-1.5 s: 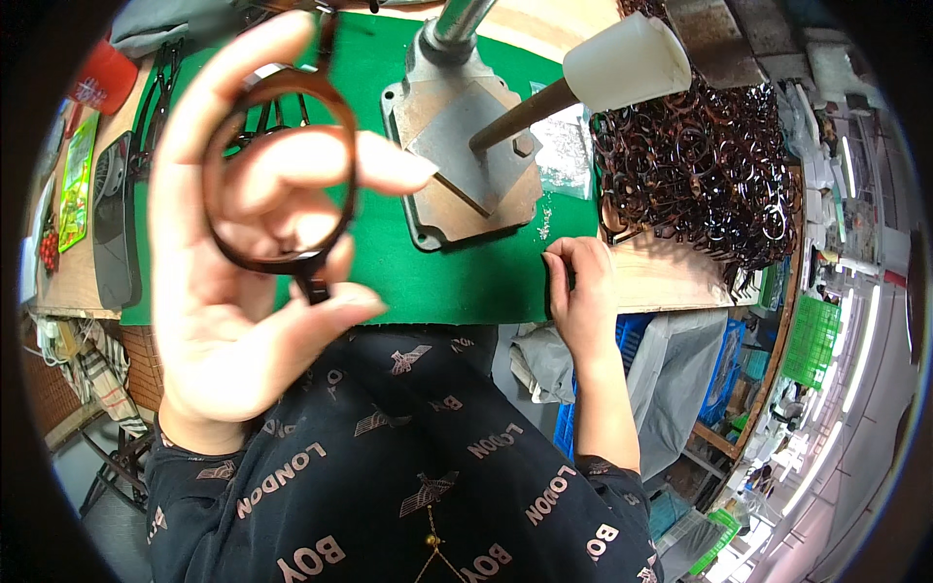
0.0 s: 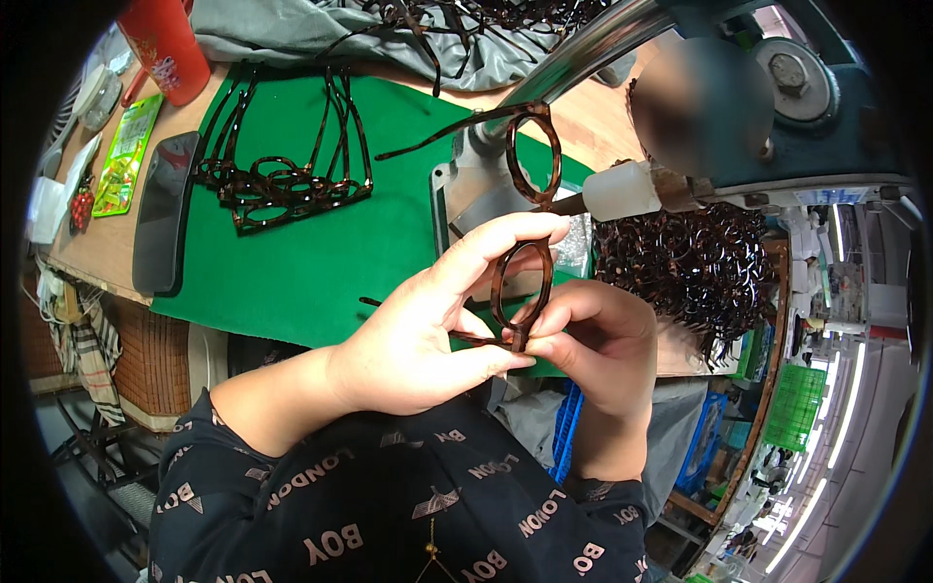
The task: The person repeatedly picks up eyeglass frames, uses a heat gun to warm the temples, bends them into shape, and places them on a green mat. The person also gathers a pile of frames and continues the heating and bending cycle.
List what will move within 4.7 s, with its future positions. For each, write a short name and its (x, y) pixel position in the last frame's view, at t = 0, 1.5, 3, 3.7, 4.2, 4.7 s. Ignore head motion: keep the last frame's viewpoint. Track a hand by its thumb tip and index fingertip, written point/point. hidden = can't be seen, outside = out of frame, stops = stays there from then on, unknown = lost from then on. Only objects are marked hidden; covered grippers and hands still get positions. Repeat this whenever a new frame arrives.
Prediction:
round tortoiseshell eyeglass frame: (541, 219) (624, 140) (454, 401) (470, 409) stops
left hand: (524, 365)/(549, 213) (669, 226)/(623, 75) (509, 434)/(521, 399) (518, 435)/(513, 426) (529, 428)/(516, 427) (526, 430)/(518, 425)
right hand: (530, 344)/(534, 327) (834, 365)/(840, 321) (548, 321)/(553, 318) (522, 342)/(537, 333) stops

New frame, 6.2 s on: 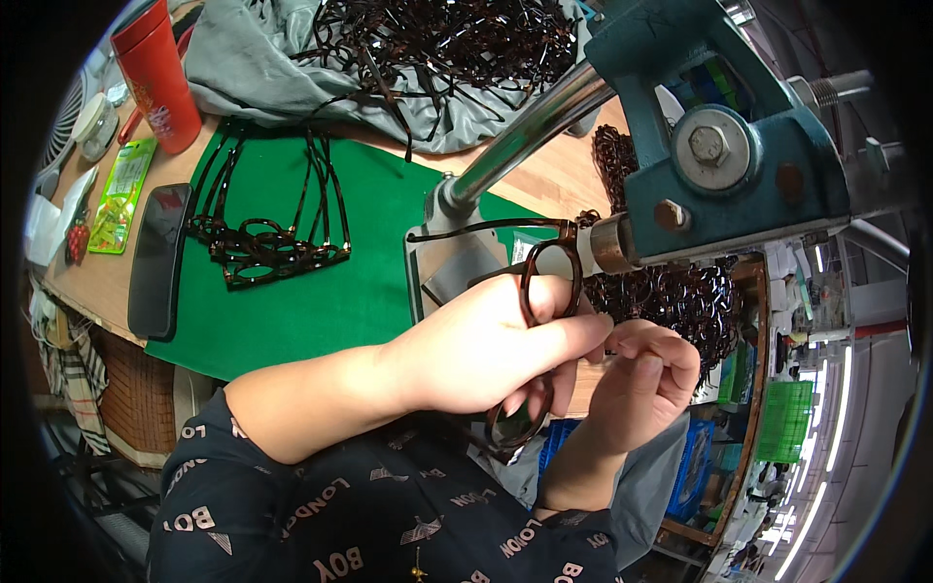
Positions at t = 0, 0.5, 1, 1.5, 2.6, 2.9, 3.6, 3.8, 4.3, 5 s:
round tortoiseshell eyeglass frame: (542, 328) (575, 319) (558, 306) (421, 401) hidden hidden hidden hidden hidden hidden
small stack of tortoiseshell eyeglass frames: (270, 240) (270, 240) (270, 240) (270, 240) (283, 228) (287, 264) (274, 352) (332, 463) (507, 526) (729, 363)
press lever with red knob: (879, 243) hidden hidden hidden (904, 251) stops
left hand: (597, 325)/(583, 362) (631, 299)/(616, 354) (608, 303)/(597, 364) (464, 413)/(439, 441) (262, 255)/(263, 177) (280, 300)/(299, 245) (287, 407)/(297, 321) (274, 544)/(345, 432) (502, 566)/(565, 498) (592, 416)/(612, 387)

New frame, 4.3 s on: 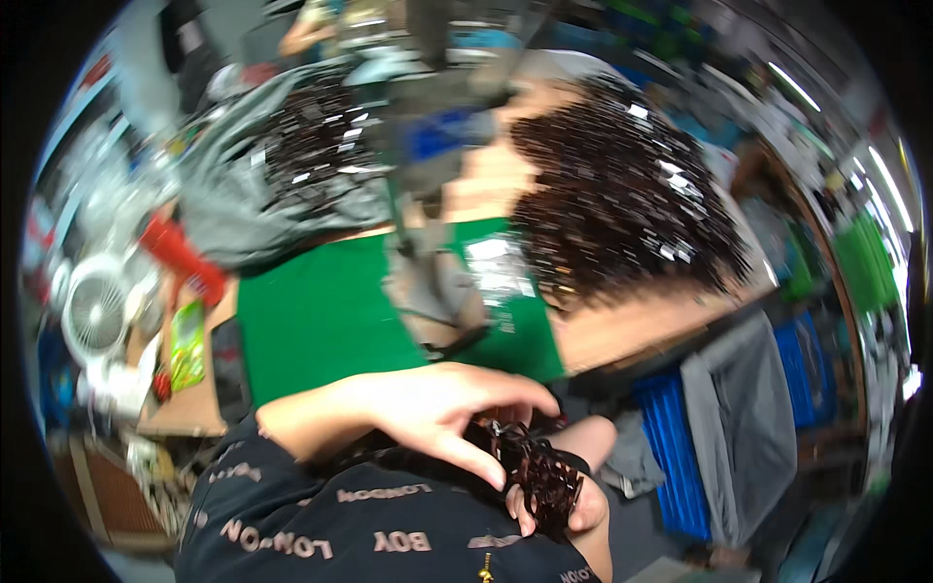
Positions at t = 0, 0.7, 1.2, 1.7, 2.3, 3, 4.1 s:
small stack of tortoiseshell eyeglass frames: (536, 469) (763, 237) (725, 237) (721, 238) (720, 241) (722, 237) (728, 218)
left hand: (495, 485)/(546, 409) (581, 341)/(588, 308) (623, 334)/(627, 308) (734, 265)/(728, 251) (763, 215)/(751, 197) (756, 234)/(750, 211) (739, 253)/(737, 237)
right hand: (587, 533)/(520, 486) (750, 235)/(768, 236) (710, 230)/(729, 227) (709, 246)/(731, 239) (702, 245)/(726, 245) (708, 244)/(731, 241) (718, 231)/(737, 218)

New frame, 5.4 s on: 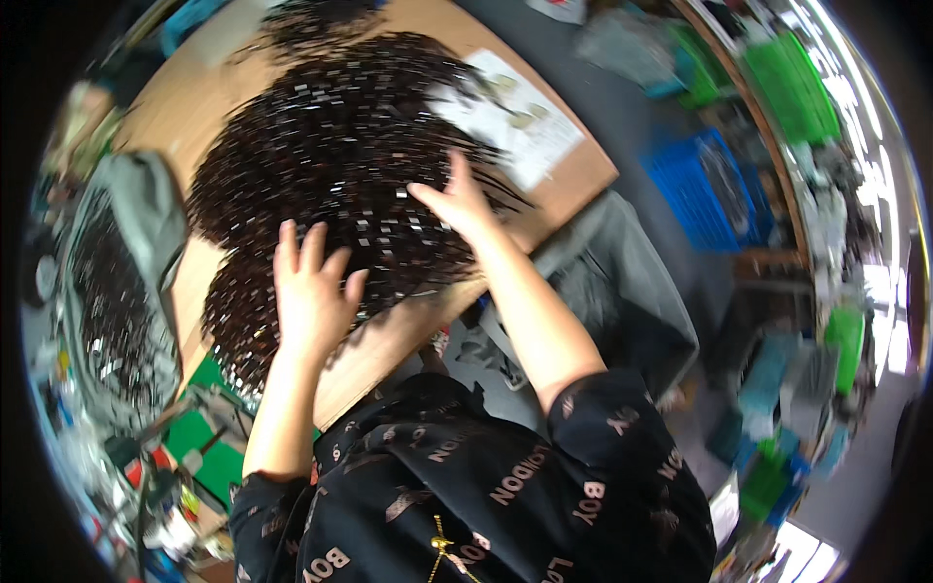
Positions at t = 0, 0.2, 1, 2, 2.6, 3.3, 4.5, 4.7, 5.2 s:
small stack of tortoiseshell eyeglass frames: (434, 211) (442, 188) (435, 176) (431, 166) (420, 165) (449, 209) hidden hidden hidden
large pile of nested eyeglass frames: (335, 262) (347, 258) (347, 250) (352, 249) (352, 249) (352, 249) (368, 236) (363, 230) (353, 232)
left hand: (357, 274)/(344, 250) (366, 272)/(360, 252) (401, 258)/(370, 224) (474, 266)/(437, 206) (479, 243)/(437, 186) (389, 256)/(330, 213) (264, 298)/(226, 297) (217, 343)/(209, 347) (229, 326)/(224, 327)
right hand: (412, 189)/(451, 151) (417, 194)/(453, 150) (426, 193)/(456, 151) (434, 180)/(453, 153) (437, 175)/(446, 152) (443, 172)/(454, 145) (454, 160)/(462, 147) stops

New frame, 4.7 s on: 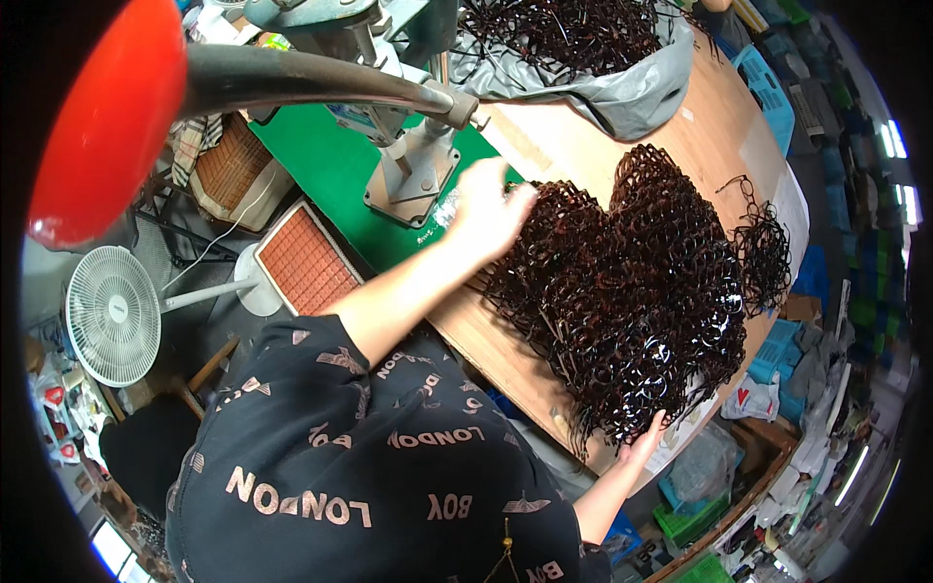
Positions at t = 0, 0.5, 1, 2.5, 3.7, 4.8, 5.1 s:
large pile of nested eyeglass frames: (590, 313) (589, 304) (575, 300) stops
round tortoiseshell eyeglass frame: hidden hidden hidden hidden outside (319, 97) (318, 102)
left hand: (534, 203)/(516, 175) (546, 215)/(524, 186) (523, 206)/(511, 193) (455, 18)/(459, 7) outside (300, 148)/(311, 96) (299, 151)/(310, 102)
right hand: (663, 407)/(664, 399) (662, 406)/(661, 399) (662, 409)/(662, 414) (408, 260)/(420, 254) (357, 236)/(368, 224) (398, 225)/(430, 212) (433, 236)/(454, 217)

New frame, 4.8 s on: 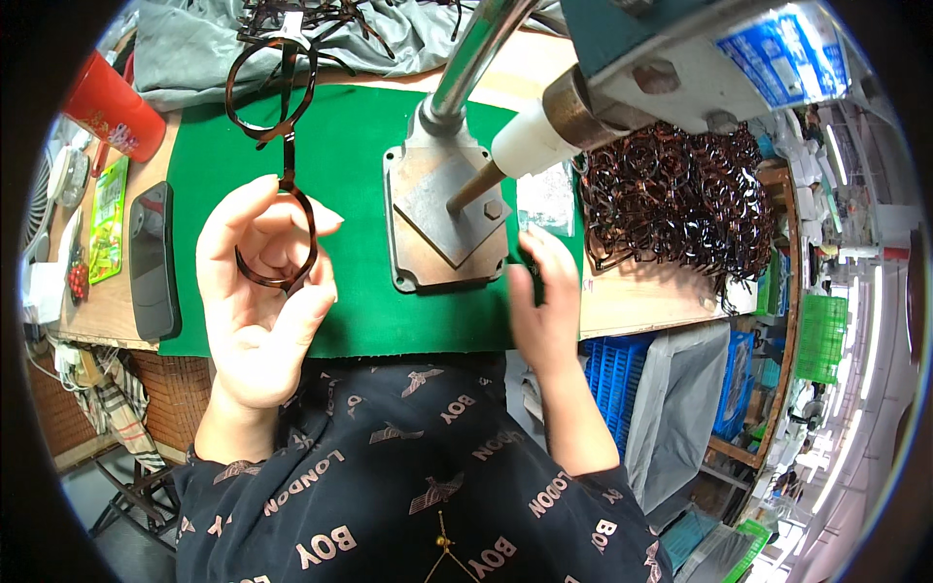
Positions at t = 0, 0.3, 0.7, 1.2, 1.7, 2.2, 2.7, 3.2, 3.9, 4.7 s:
round tortoiseshell eyeglass frame: (289, 163) (286, 180) (310, 184) (289, 170) (311, 167) (314, 169) (323, 173) (301, 175) (293, 180) (328, 185)
left hand: (332, 289)/(268, 173) (324, 298)/(270, 192) (336, 309)/(290, 201) (317, 289)/(271, 184) (334, 285)/(285, 179) (339, 287)/(289, 181) (342, 291)/(294, 183) (354, 293)/(276, 170) (343, 295)/(269, 171) (380, 326)/(298, 174)
right hand: (498, 272)/(528, 226) (534, 250)/(545, 211) (514, 292)/(533, 238) (379, 383)/(356, 325) (520, 303)/(538, 253) (509, 328)/(501, 294) (516, 306)/(519, 267) (548, 306)/(555, 300) (546, 302)/(552, 297) (542, 299)/(547, 294)

